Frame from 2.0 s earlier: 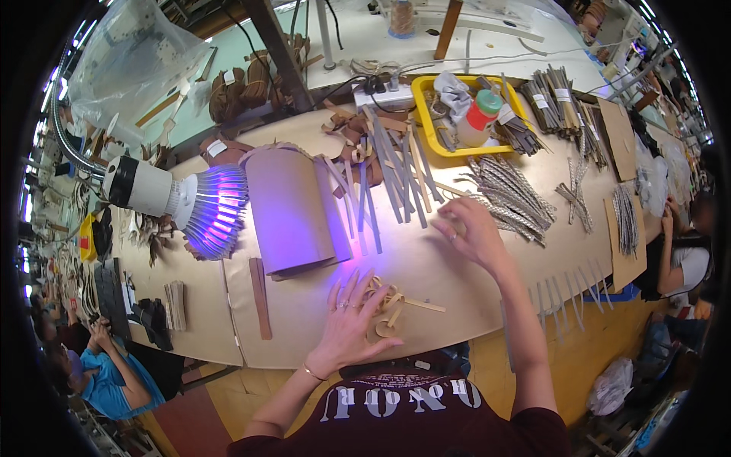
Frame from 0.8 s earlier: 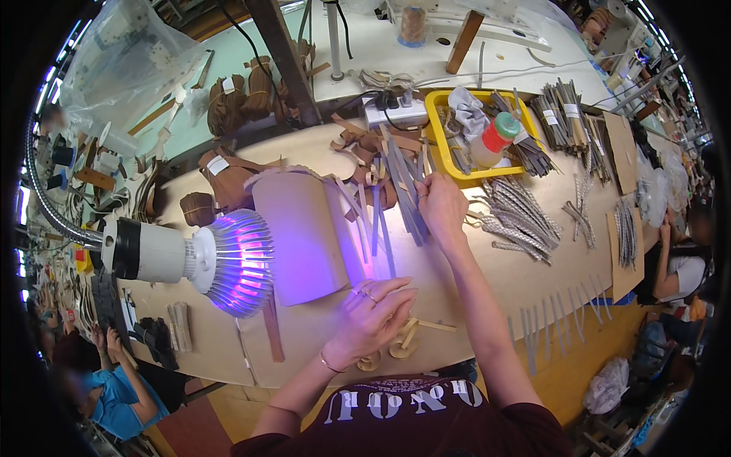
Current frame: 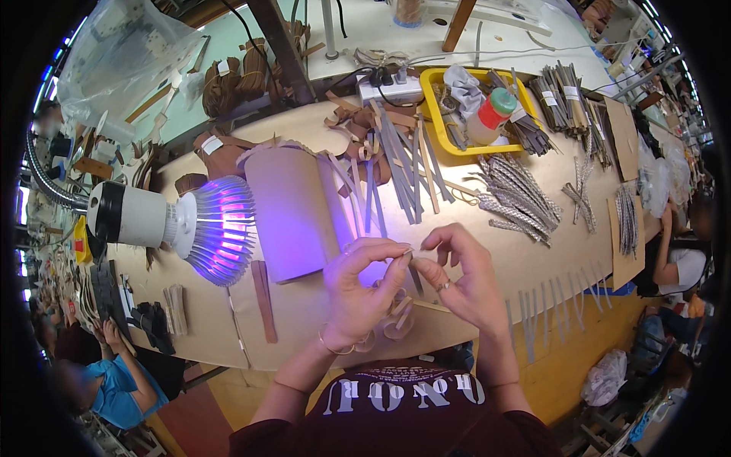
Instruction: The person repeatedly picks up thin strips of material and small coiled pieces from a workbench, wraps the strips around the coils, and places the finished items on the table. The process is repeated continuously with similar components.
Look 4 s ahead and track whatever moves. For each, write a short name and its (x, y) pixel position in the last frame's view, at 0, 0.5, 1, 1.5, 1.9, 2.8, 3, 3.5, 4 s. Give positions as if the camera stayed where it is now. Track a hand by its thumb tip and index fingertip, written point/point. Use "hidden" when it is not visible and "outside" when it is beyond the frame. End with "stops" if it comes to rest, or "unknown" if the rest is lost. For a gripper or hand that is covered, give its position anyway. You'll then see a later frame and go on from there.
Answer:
thin gray strip: (415, 274) (403, 195) hidden hidden hidden hidden hidden hidden hidden
thin gray strip: hidden (399, 148) (408, 191) (385, 237) (396, 251) (426, 284) (375, 278) (230, 339) (522, 301)
tan backing paper strip: hidden hidden hidden hidden hidden hidden (416, 276) (390, 287) (394, 265)
left hand: (400, 257)/(400, 243) (378, 186)/(369, 160) (399, 218)/(394, 196) (397, 263)/(394, 247) (409, 286)/(423, 275) (408, 286)/(414, 279) (350, 281)/(352, 260) (259, 431)/(257, 415) (458, 360)/(468, 354)
right hand: (422, 252)/(428, 248) (409, 165)/(422, 168) (424, 220)/(428, 220) (432, 253)/(437, 248) (433, 288)/(431, 280) (431, 292)/(432, 289) (437, 284)/(439, 279) (391, 306)/(395, 294) (494, 296)/(482, 286)

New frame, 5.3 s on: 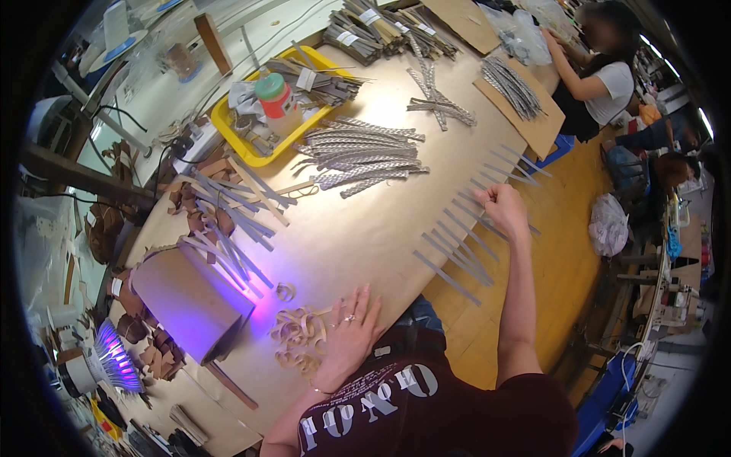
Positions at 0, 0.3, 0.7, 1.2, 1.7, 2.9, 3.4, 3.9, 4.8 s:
gray strip with tan backing: (295, 187) (295, 187) (295, 187) (281, 189) (281, 205) (302, 291) (285, 315) (284, 296) (283, 308)
left hand: (383, 327)/(378, 297) (357, 337)/(344, 310) (353, 341)/(343, 333) (325, 321)/(317, 317) (330, 316)/(323, 311) (263, 293)/(243, 269) (298, 301)/(285, 277) (302, 297)/(272, 272) (277, 301)/(278, 292)
right hand: (475, 193)/(487, 205) (479, 195)/(501, 204) (355, 191)/(364, 182) (299, 189)/(304, 184) (294, 207)/(302, 202) (318, 285)/(321, 277) (306, 312)/(303, 309) (315, 298)/(310, 291) (321, 312)/(306, 296)

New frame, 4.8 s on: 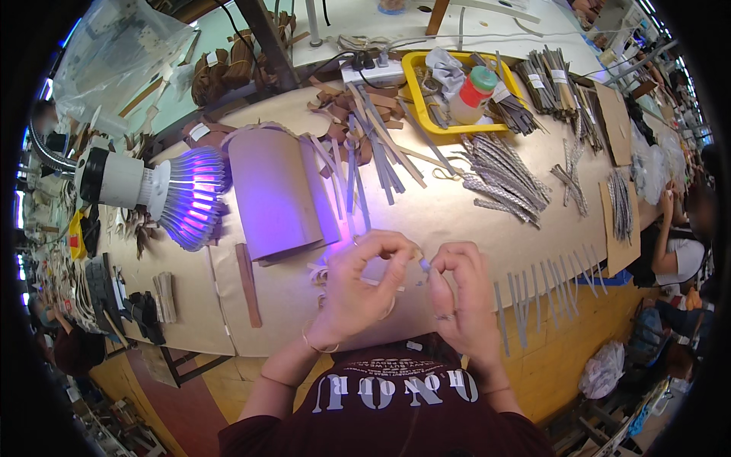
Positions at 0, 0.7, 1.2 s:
gray strip with tan backing: (423, 262) (400, 266) (395, 282)
left hand: (402, 251)/(407, 244) (387, 255)/(404, 259) (379, 268)/(389, 265)
right hand: (430, 284)/(434, 264) (414, 289)/(414, 273) (409, 289)/(409, 276)

